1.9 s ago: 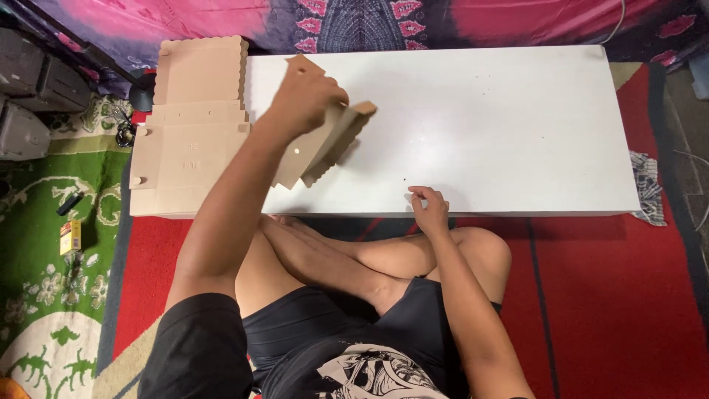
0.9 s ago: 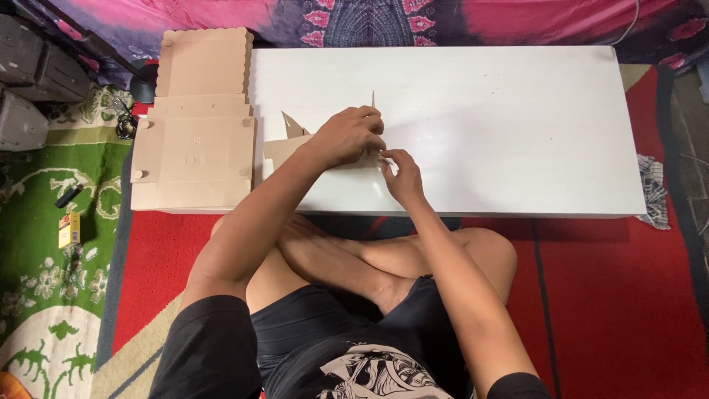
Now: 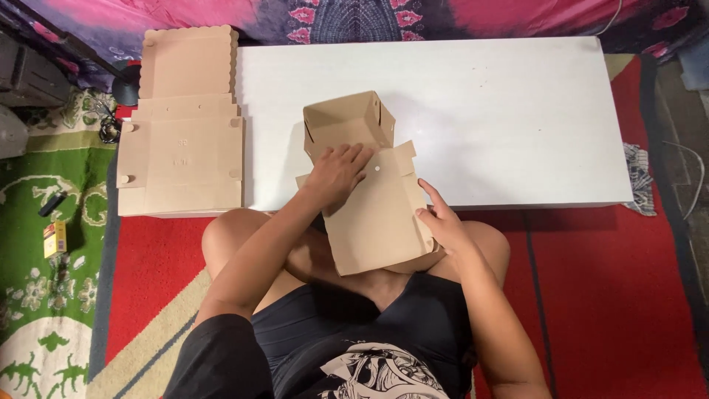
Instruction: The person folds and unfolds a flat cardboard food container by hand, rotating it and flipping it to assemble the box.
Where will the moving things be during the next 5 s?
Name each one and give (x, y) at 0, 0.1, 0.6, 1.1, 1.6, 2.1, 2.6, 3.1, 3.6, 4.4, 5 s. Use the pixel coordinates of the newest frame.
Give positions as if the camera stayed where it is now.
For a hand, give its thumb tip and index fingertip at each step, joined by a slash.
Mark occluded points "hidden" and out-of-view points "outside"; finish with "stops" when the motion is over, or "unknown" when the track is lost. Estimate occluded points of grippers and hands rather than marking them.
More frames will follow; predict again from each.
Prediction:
brown cardboard food box with scalloped lid: (363, 177) (365, 176) (356, 180) (365, 189) (373, 174) (375, 175) (372, 173) (382, 184) (396, 170) (357, 161) (362, 174)
left hand: (362, 172)/(371, 148) (358, 181)/(368, 159) (334, 152)/(343, 146) (332, 176)/(319, 184) (330, 148)/(331, 127) (319, 174)/(330, 157) (317, 182)/(326, 162) (349, 192)/(346, 189) (370, 198)/(367, 192) (374, 211)/(372, 206) (395, 208)/(401, 203)
right hand: (421, 212)/(420, 183) (417, 216)/(418, 187) (423, 202)/(411, 190) (428, 208)/(426, 198) (425, 209)/(419, 198) (419, 210)/(418, 198) (417, 210)/(416, 199) (458, 218)/(459, 200) (379, 209)/(381, 202) (408, 191)/(405, 183) (412, 195)/(420, 189)

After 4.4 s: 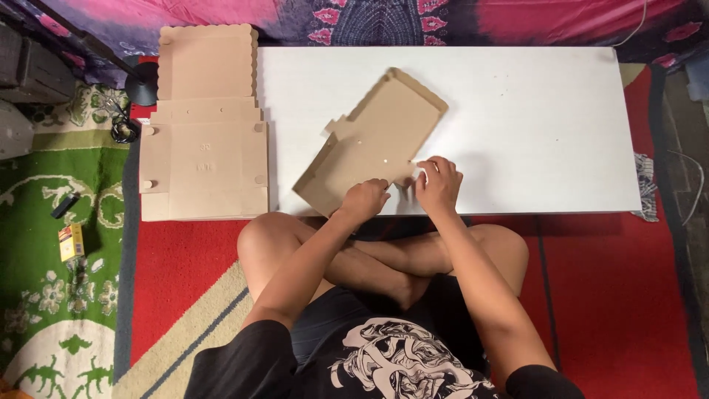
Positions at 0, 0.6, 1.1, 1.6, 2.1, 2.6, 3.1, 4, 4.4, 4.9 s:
brown cardboard food box with scalloped lid: (370, 145) (374, 158) (375, 158) (373, 159) (371, 161) (374, 164) (381, 166) stops
left hand: (387, 195)/(384, 190) (408, 192)/(413, 187) (409, 158)/(401, 166) (394, 160)/(393, 164) (396, 158)/(396, 157) (400, 168)/(400, 171) (409, 180)/(409, 179) (411, 180)/(412, 182) (413, 182)/(414, 181) (416, 181)/(419, 178)
right hand: (422, 175)/(419, 167) (424, 179)/(430, 172) (418, 188)/(414, 173) (418, 187)/(415, 179) (419, 182)/(418, 188) (422, 182)/(420, 187) (423, 180)/(421, 186) (425, 183)/(428, 190) (425, 183)/(427, 190) (426, 181)/(424, 186)

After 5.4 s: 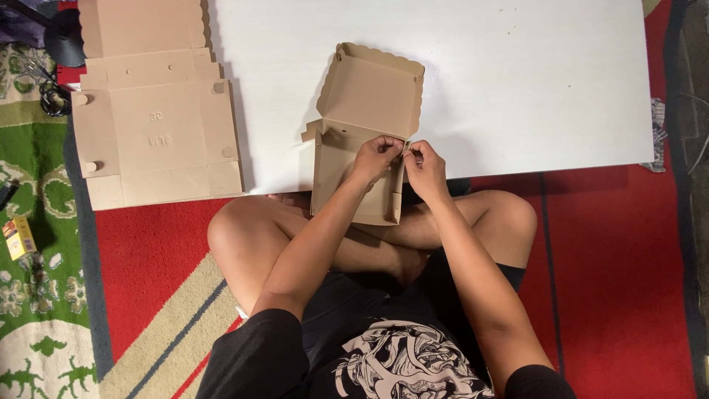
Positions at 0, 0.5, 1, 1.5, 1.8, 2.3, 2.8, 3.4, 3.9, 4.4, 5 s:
brown cardboard food box with scalloped lid: (364, 133) (365, 131) (367, 132) (400, 109) (405, 101) (389, 102) (388, 143) (406, 105) (423, 106) (419, 65) (420, 64)
left hand: (400, 149)/(400, 147) (398, 148)/(400, 148) (401, 152)/(399, 152) (373, 135)/(373, 124) (325, 129)/(319, 126) (342, 117)/(334, 128) (300, 99)/(316, 70) (317, 109)/(323, 101) (336, 121)/(337, 122) (339, 123)/(343, 120) (345, 132)/(345, 126)
right hand: (407, 151)/(408, 152) (407, 153)/(410, 155) (408, 150)/(412, 164) (435, 134)/(434, 149) (445, 121)/(448, 125) (432, 108)/(436, 133) (426, 121)/(431, 130) (400, 119)/(392, 105) (383, 131)/(378, 133) (396, 127)/(384, 118) (371, 131)/(365, 132)

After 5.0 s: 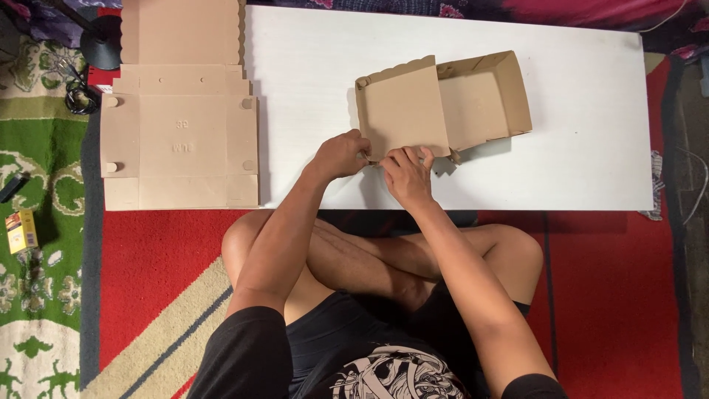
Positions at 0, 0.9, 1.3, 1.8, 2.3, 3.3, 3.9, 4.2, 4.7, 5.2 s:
left hand: (363, 164)/(364, 158) (375, 160)/(373, 156) (376, 160)/(376, 156) (376, 157)/(370, 155) (369, 167)/(369, 161) (366, 162)/(366, 160) (366, 163)/(366, 162) (366, 164)/(366, 160) (364, 159)/(366, 149) (375, 162)/(369, 162)

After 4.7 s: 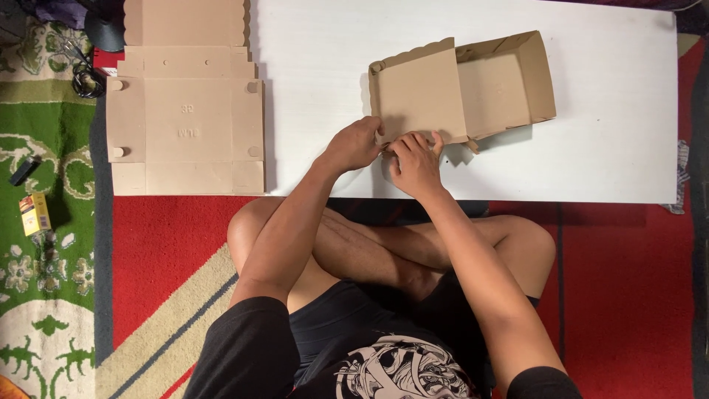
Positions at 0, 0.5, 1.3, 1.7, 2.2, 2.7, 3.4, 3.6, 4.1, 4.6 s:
brown cardboard food box with scalloped lid: (461, 91) (463, 90) (459, 103) (457, 99) (454, 102) (451, 104) (455, 102) (456, 101) (459, 99) (464, 97)
left hand: (375, 149)/(379, 138) (387, 151)/(381, 151) (400, 199)/(396, 201) (398, 187)/(394, 185) (401, 184)/(397, 182) (399, 184)/(395, 184) (402, 184)/(399, 183) (404, 185)/(403, 183) (405, 184)/(409, 177) (417, 188)/(417, 184)
right hand: (396, 157)/(392, 152) (403, 148)/(403, 151) (401, 185)/(416, 185) (410, 183)/(411, 182) (410, 182)/(408, 182) (409, 183)/(407, 187) (410, 181)/(408, 185) stops

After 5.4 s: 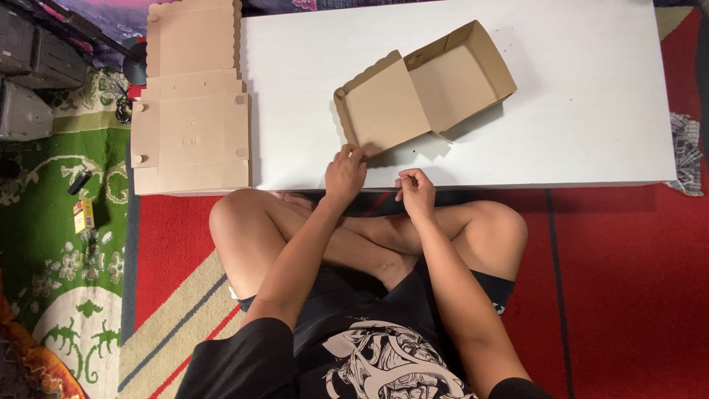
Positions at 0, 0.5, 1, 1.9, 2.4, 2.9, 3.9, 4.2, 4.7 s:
brown cardboard food box with scalloped lid: (423, 93) (421, 92) (388, 98) (373, 102) (375, 100) (373, 101) (370, 109) stops
left hand: (363, 166)/(362, 156) (341, 165)/(338, 136) (306, 139)/(307, 126) (353, 148)/(344, 142) (346, 145)/(345, 140) (342, 149)/(355, 136) (367, 158)/(362, 152) (364, 154)/(362, 152) (360, 152)/(360, 151)
right hand: (404, 178)/(398, 175) (418, 171)/(414, 167) (483, 171)/(480, 166) (477, 169)/(475, 159) (425, 166)/(418, 147) (401, 162)/(390, 156) (387, 162)/(379, 160) (389, 160)/(385, 158) (392, 165)/(385, 163)

